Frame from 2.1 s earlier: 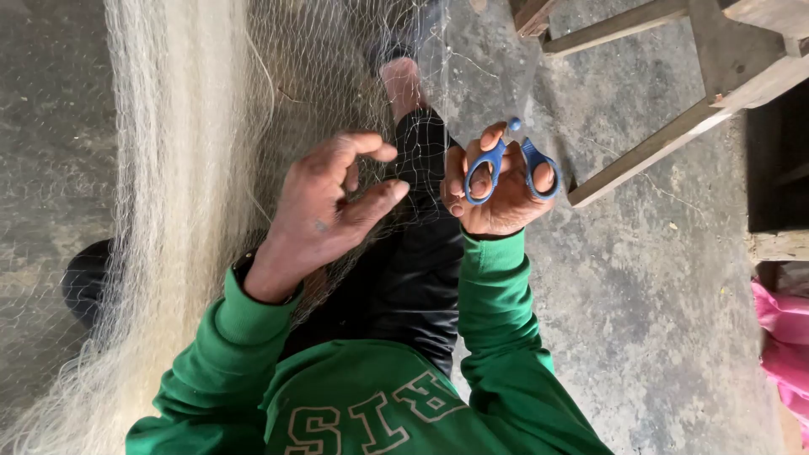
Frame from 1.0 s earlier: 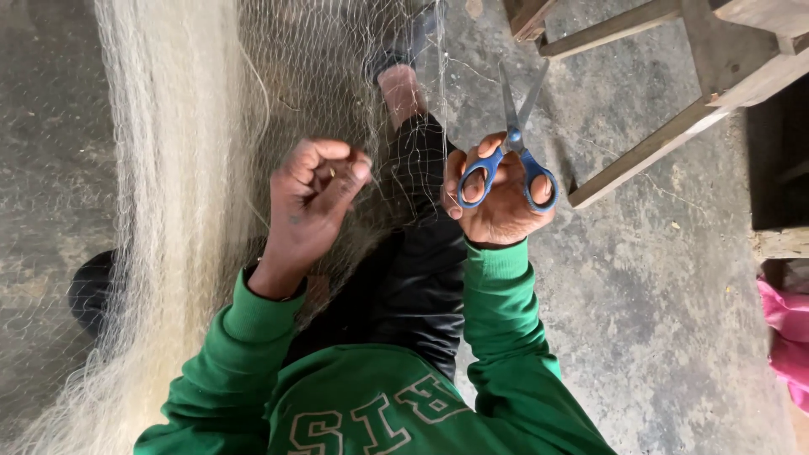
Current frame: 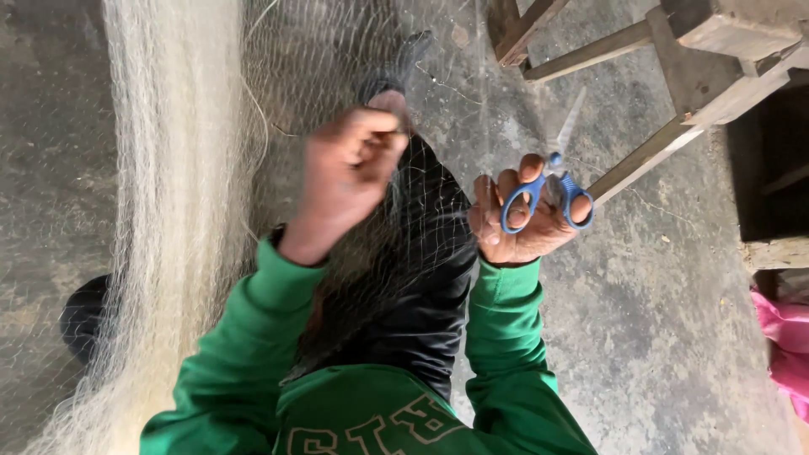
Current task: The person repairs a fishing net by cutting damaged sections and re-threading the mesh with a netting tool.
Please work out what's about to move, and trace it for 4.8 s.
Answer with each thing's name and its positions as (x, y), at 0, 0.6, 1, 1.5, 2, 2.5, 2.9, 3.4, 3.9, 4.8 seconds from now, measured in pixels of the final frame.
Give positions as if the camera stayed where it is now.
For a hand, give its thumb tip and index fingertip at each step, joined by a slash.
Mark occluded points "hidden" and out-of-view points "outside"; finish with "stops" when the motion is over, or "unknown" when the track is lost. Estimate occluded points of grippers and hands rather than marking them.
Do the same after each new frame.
blue-handled scissors: (552, 167) (551, 169) (520, 168) (522, 165) (491, 190) (476, 204) (461, 220) (462, 213) (456, 222) (425, 248)
white fishing net: (259, 164) (250, 152) (262, 135) (261, 138) (242, 161) (238, 170) (234, 175) (233, 185) (228, 188) (214, 192)
small yellow netting needle: hidden (333, 205) (337, 207) (342, 209) hidden hidden hidden (299, 183) (294, 181) hidden
left hand: (400, 138)/(392, 127) (330, 147)/(339, 165) (370, 147)/(361, 144) (334, 172)/(332, 184) (359, 201)/(327, 206) (361, 203)/(318, 221) (351, 199)/(310, 212) (358, 229)/(324, 238) (342, 220)/(313, 240) (320, 208)/(297, 227)
right hand: (591, 203)/(529, 173) (588, 206)/(524, 174) (566, 206)/(493, 178) (564, 205)/(494, 174) (536, 231)/(463, 202) (519, 255)/(445, 221) (500, 265)/(431, 235) (499, 256)/(434, 229) (487, 259)/(428, 237) (454, 280)/(416, 254)

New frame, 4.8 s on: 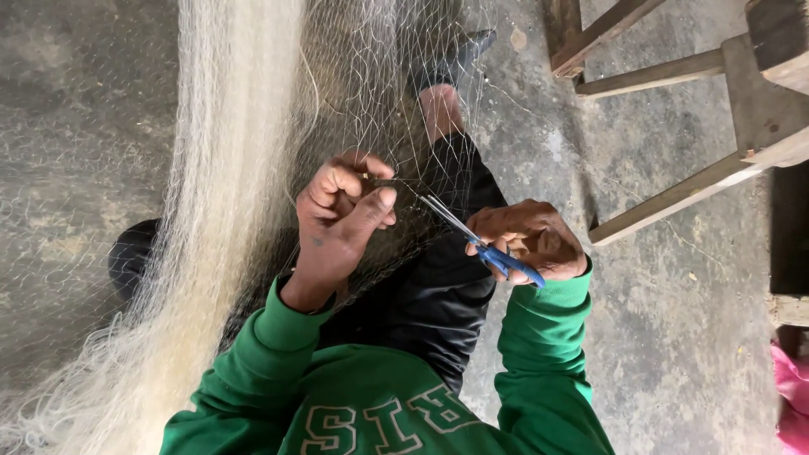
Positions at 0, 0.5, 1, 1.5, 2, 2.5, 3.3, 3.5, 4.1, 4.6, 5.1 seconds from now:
blue-handled scissors: (485, 248) (490, 246) (493, 244) (490, 236) (488, 216) (501, 198) (499, 199) (492, 202) (475, 221) (486, 218) (470, 221)
white fishing net: (293, 162) (295, 160) (301, 153) (297, 147) (298, 151) (299, 153) (301, 161) (293, 158) (308, 161) (310, 155) (302, 157)
small yellow netting needle: hidden hidden hidden (377, 195) (377, 196) (379, 194) (379, 166) (383, 192) hidden hidden hidden
left hand: (388, 193)/(361, 208) (390, 173)/(351, 193) (408, 160)/(356, 186) (393, 162)/(346, 179) (395, 161)/(356, 175) (398, 153)/(362, 165) (391, 195)/(383, 162) (373, 195)/(356, 168) (443, 173)/(403, 160) (432, 149)/(395, 139) (408, 150)/(379, 141)
right hand: (513, 283)/(473, 252) (529, 279)/(481, 248) (533, 277)/(483, 247) (529, 265)/(485, 236) (531, 256)/(469, 232) (543, 251)/(477, 201) (544, 247)/(481, 205) (535, 247)/(470, 211) (521, 269)/(453, 237) (527, 267)/(464, 235) (507, 260)/(467, 236)

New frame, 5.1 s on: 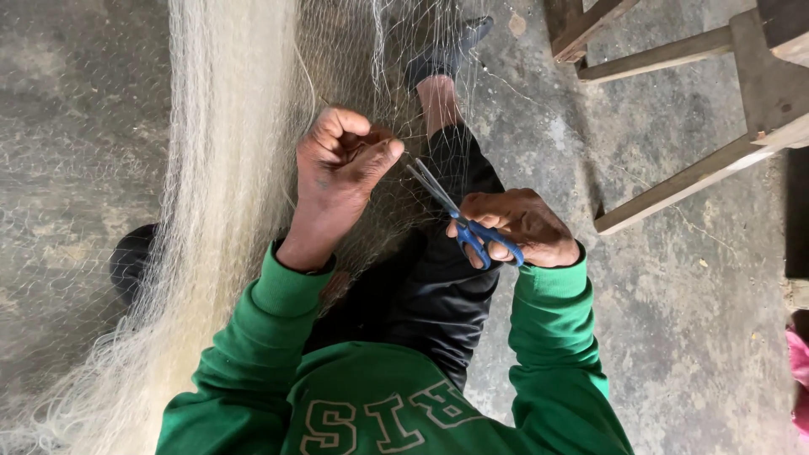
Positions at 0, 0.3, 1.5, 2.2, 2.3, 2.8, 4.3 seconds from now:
blue-handled scissors: (460, 219) (451, 214) (444, 205) (441, 204) (441, 206) (487, 245) (459, 205)
white fishing net: (286, 158) (284, 158) (285, 157) (286, 159) (286, 158) (291, 139) (315, 123)
small yellow netting needle: hidden hidden hidden hidden hidden (374, 186) (385, 171)
left hand: (397, 146)/(366, 138) (399, 151)/(370, 146) (395, 141)/(382, 148) (391, 142)/(373, 153) (386, 142)/(365, 151) (378, 156)/(362, 162) (297, 162)/(270, 177)
right hand: (498, 258)/(458, 233) (482, 249)/(445, 227) (466, 238)/(443, 214) (455, 235)/(437, 213) (454, 240)/(437, 216) (505, 285)/(481, 258) (458, 232)/(453, 199)

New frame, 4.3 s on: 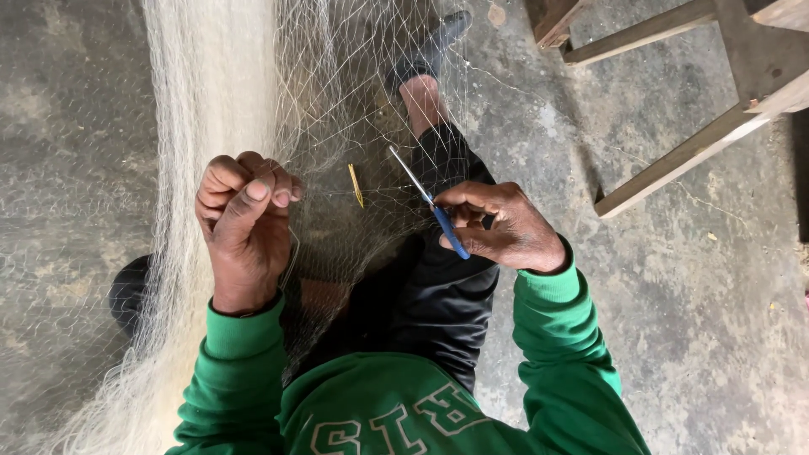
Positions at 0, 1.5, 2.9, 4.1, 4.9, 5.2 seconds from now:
blue-handled scissors: (436, 210) (423, 247) (409, 223) (420, 233) (405, 201) (396, 199)
white fishing net: (278, 145) (252, 126) (240, 147) (226, 153) (234, 165) (238, 165)
small yellow netting needle: (355, 185) (332, 197) (320, 192) (310, 203) hidden hidden
left hand: (262, 186)/(239, 204) (274, 165)/(255, 166) (249, 204)/(257, 187) (285, 188)/(258, 214) (277, 206)/(279, 199) (288, 212)/(280, 209)
right hand: (437, 238)/(430, 205) (437, 290)/(419, 252) (419, 253)/(400, 216) (435, 273)/(416, 230) (417, 220)/(407, 188) (401, 225)/(398, 191)

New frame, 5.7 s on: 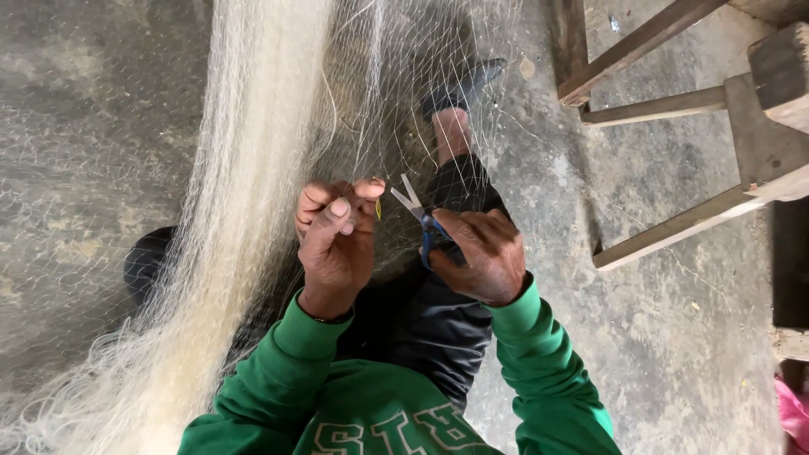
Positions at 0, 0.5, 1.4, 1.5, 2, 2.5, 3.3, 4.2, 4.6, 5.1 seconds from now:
blue-handled scissors: (426, 220) (424, 221) (424, 221) (424, 220) (443, 214) (450, 238) (442, 239) (462, 235) (460, 230) (455, 226)
white fishing net: (310, 158) (309, 162) (313, 164) (313, 165) (313, 166) (302, 161) (304, 171) (302, 172) (298, 172) (296, 173)
small yellow netting needle: (378, 207) (372, 184) (373, 187) (373, 186) (373, 186) (369, 210) (366, 195) (365, 186) (359, 187) (357, 186)
left hand: (342, 204)/(332, 213) (341, 205)/(341, 216) (342, 205)/(344, 215) (342, 207)/(344, 215) (340, 206)/(342, 215) (368, 183)/(333, 206) (395, 199)/(358, 224) (408, 203)/(383, 224) (411, 204)/(395, 226) (407, 207)/(394, 233)
right hand: (430, 241)/(432, 211) (420, 240)/(427, 207) (422, 236)/(430, 206) (422, 236)/(431, 205) (436, 231)/(444, 204) (446, 264)/(449, 228) (444, 264)/(439, 230) (479, 265)/(462, 225) (474, 255)/(453, 221) (468, 248)/(449, 218)

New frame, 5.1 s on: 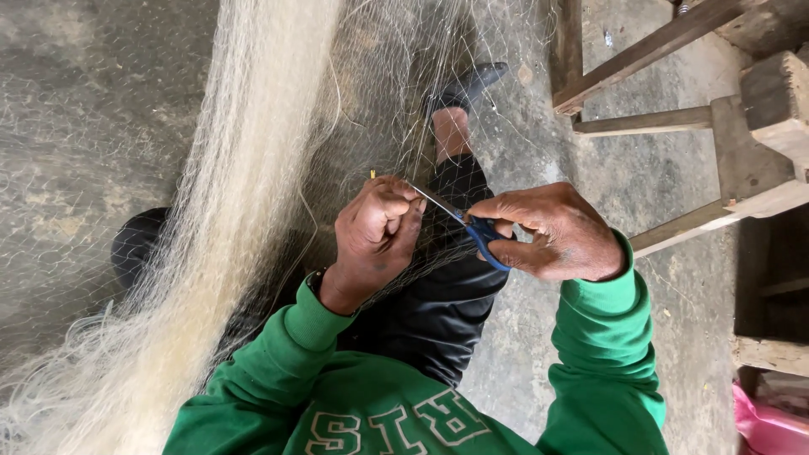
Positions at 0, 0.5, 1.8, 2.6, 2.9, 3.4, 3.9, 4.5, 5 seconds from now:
blue-handled scissors: (465, 221) (489, 239) (595, 270) (585, 245) (565, 243) (565, 243) (559, 246) (550, 250) (549, 257)
white fishing net: (311, 158) (311, 157) (365, 160) (373, 131) (380, 136) (374, 138) (345, 140) (331, 151) (327, 159)
small yellow netting needle: (373, 174) (376, 200) hidden (431, 189) (450, 190) (435, 192) (415, 191) (411, 182) hidden
left hand: (421, 199)/(408, 224) (421, 206)/(404, 192) (419, 171)/(415, 159) (387, 148)/(384, 147) (351, 157)/(360, 150) (303, 128)/(332, 131) (400, 192)/(395, 164) (393, 163)/(387, 143) (411, 180)/(402, 162)
right hand: (476, 243)/(460, 213) (502, 266)/(487, 223) (604, 318)/(571, 269) (593, 287)/(577, 242) (570, 279)/(556, 235) (571, 278)/(559, 233) (563, 287)/(550, 243) (554, 292)/(539, 250) (552, 302)/(538, 256)

